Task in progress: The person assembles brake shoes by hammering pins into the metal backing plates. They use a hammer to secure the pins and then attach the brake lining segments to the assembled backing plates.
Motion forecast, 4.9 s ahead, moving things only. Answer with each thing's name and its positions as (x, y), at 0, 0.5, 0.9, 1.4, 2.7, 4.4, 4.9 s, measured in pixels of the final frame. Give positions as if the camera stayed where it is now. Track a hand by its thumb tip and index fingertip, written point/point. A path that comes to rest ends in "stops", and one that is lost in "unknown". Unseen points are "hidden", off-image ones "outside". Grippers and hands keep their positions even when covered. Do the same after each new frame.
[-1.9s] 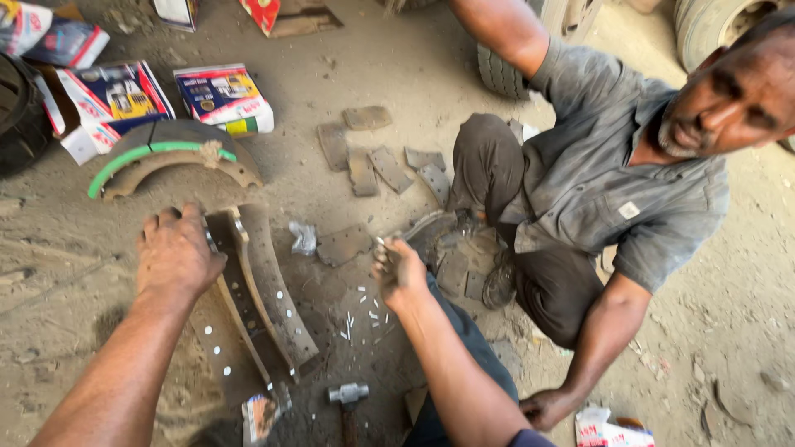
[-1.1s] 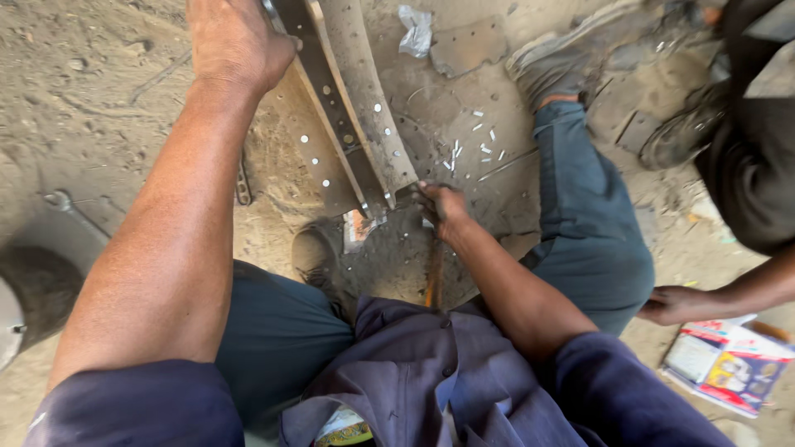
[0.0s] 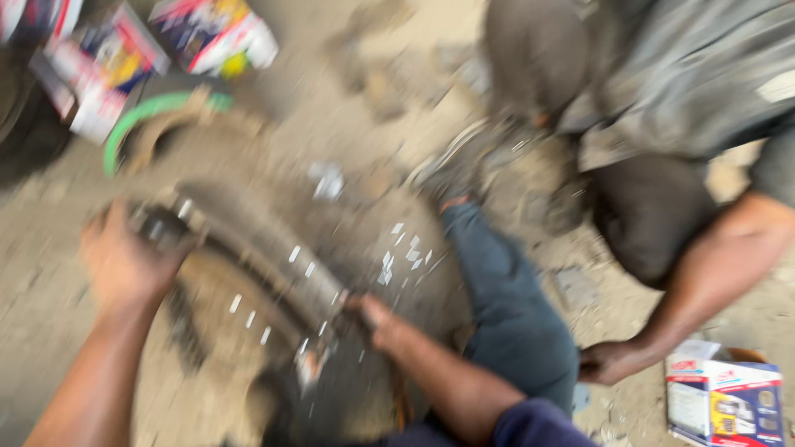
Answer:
hammer with wooden handle: (401, 410) (401, 410) (401, 410) (401, 410) (351, 298) (348, 351) (409, 313)
left hand: (205, 242)/(146, 211) (212, 253)/(146, 208) (196, 265)/(127, 229) (209, 274)/(143, 244) unknown
right hand: (342, 302)/(337, 306) (357, 292)/(355, 294) (343, 295)/(338, 295) (337, 303)/(341, 297) (395, 250)/(393, 244) (365, 331)/(383, 334) (432, 273)/(400, 248)

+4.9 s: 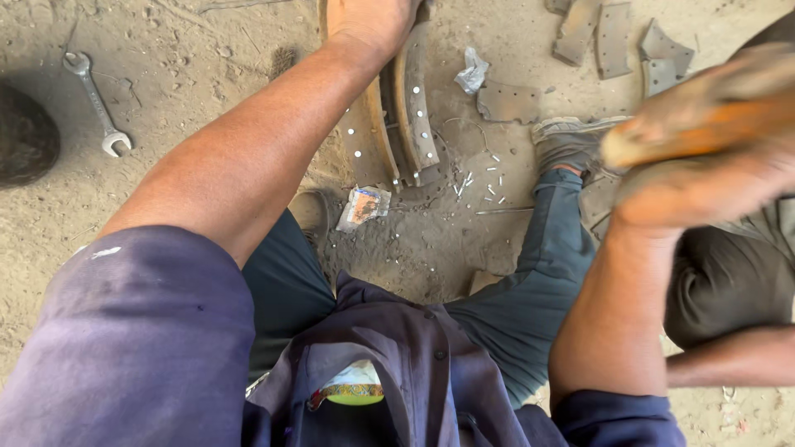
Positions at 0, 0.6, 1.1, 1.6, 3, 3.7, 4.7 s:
curved metal brake shoe: hidden (393, 101) (417, 83) (422, 94) (402, 131) stops
hammer with wooden handle: (720, 124) (460, 210) (415, 266) stops
right hand: (661, 143)/(629, 112) (440, 225)/(437, 235) (447, 162)/(423, 170) (458, 187)/(432, 188) (431, 173)/(441, 155) (443, 170)/(431, 170) (451, 162)/(434, 175)

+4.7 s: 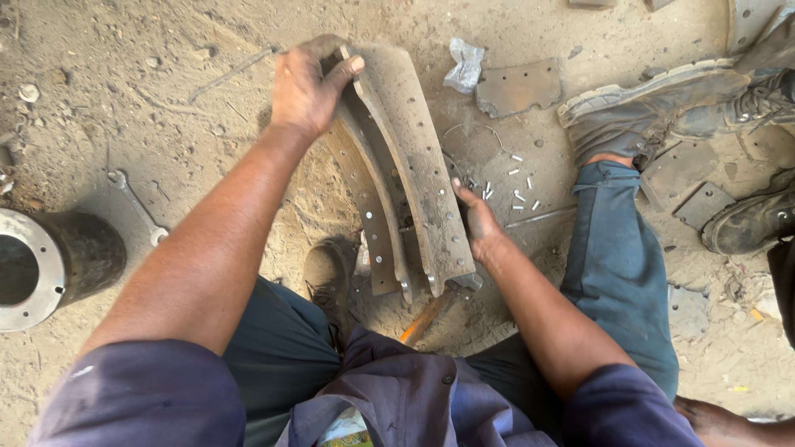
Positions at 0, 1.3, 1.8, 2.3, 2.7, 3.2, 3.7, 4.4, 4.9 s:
curved metal brake shoe: (391, 171) (411, 163) (407, 151) (428, 124) (416, 124) (420, 124) (419, 140) (395, 153) (378, 172)
hammer with wooden handle: (435, 308) (444, 288) (467, 279) (472, 239) (481, 158) (529, 201) (505, 232) (481, 261) (441, 317)
left hand: (360, 65)/(348, 49) (474, 62)/(467, 48) (439, 35)/(424, 17) (440, 14)/(427, 5) (419, 15)/outside (420, 11)/outside (418, 17)/(405, 8) (402, 29)/(386, 14) (348, 61)/(330, 57)
right hand: (455, 186)/(448, 197) (417, 309)/(431, 291) (466, 282)/(489, 248) (697, 283)/(710, 227) (543, 224)/(526, 234) (503, 248)/(508, 258) outside/(731, 349) (479, 271)/(488, 284) (468, 228)/(433, 225)

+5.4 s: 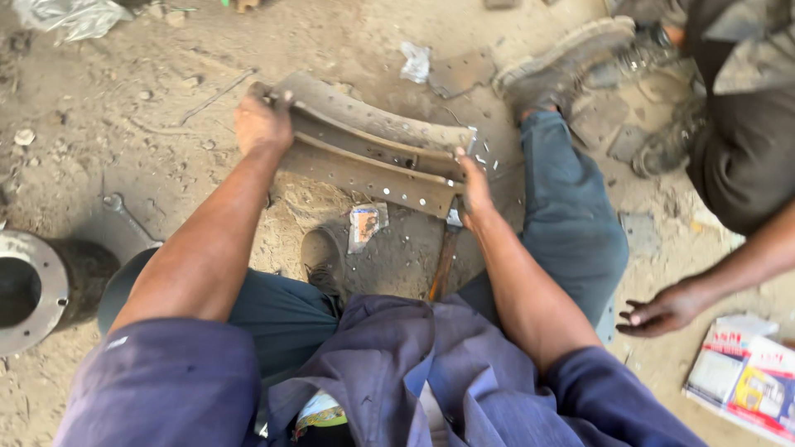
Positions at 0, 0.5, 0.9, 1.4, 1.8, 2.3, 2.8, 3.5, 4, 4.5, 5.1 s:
curved metal brake shoe: (366, 147) (373, 158) (383, 152) (379, 148) (372, 156) (405, 158) (398, 160) (362, 170) (368, 169) stops
left hand: (290, 95)/(273, 92) (290, 117)/(273, 100) (300, 119)/(298, 124) (309, 138)/(295, 135) (295, 128)/(288, 131) (286, 131)/(285, 129) (298, 128)/(294, 124) (264, 154)/(270, 139) (267, 150)/(274, 136) (271, 141)/(281, 129) (275, 134)/(282, 120)
right hand: (464, 146)/(453, 149) (500, 135)/(496, 134) (680, 312)/(660, 278) outside outside/(773, 355) (530, 179)/(521, 162) (546, 192)/(540, 187) (504, 176)/(507, 170) (490, 171)/(502, 167) (479, 183)/(475, 182) (479, 183)/(473, 183)

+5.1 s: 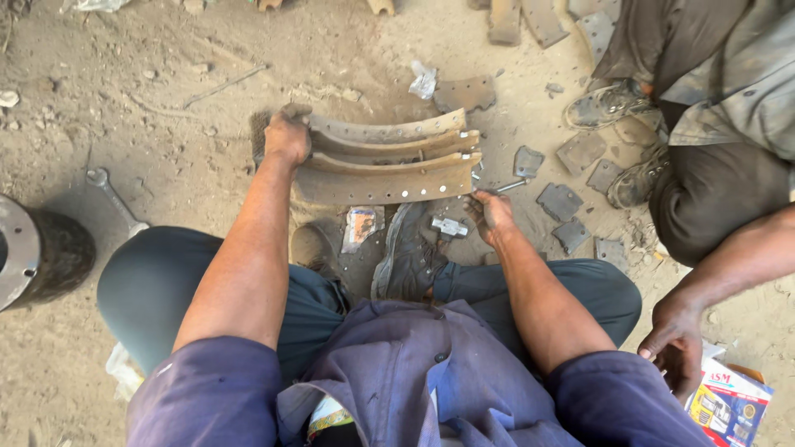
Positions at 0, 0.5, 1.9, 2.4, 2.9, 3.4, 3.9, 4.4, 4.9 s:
curved metal brake shoe: (383, 158) (382, 160) (400, 160) (395, 160) (398, 162) (396, 160) (387, 163) (386, 164) (393, 162)
left hand: (303, 120)/(309, 109) (300, 124)/(309, 115) (319, 129)/(324, 121) (331, 136)/(337, 133) (322, 133)/(327, 131) (316, 131)/(321, 130) (307, 133)/(295, 126) (302, 136)/(294, 131) (319, 128)/(312, 118)
right hand: (475, 188)/(469, 188) (474, 182)/(468, 186) (464, 188)/(466, 188) (467, 191)/(469, 190) (468, 193)/(470, 192) (463, 192)/(466, 182) (475, 185)/(475, 185) (468, 194)/(460, 197) (457, 189)/(457, 191)

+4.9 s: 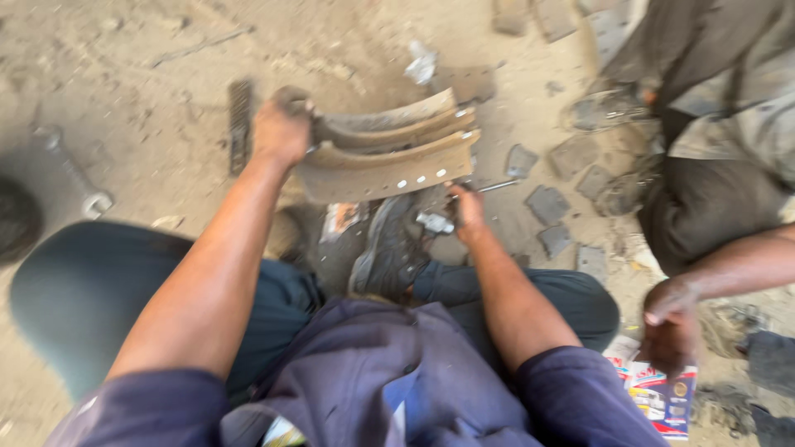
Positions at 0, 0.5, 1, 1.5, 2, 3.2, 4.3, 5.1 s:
curved metal brake shoe: (383, 149) (377, 154) (377, 152) (381, 152) (387, 149) (374, 150) (371, 156) (333, 128)
left hand: (305, 105)/(298, 93) (309, 112)/(302, 87) (309, 108)/(304, 86) (310, 109)/(305, 86) (304, 111)/(300, 88) (286, 113)/(286, 91) (249, 81)/(274, 91) (240, 50)/(244, 82)
right hand: (447, 182)/(447, 185) (437, 182)/(445, 171) (439, 179)/(445, 169) (436, 180)/(450, 168) (478, 179)/(483, 186) (442, 170)/(444, 174) (449, 165)/(447, 170) (415, 149)/(419, 150)

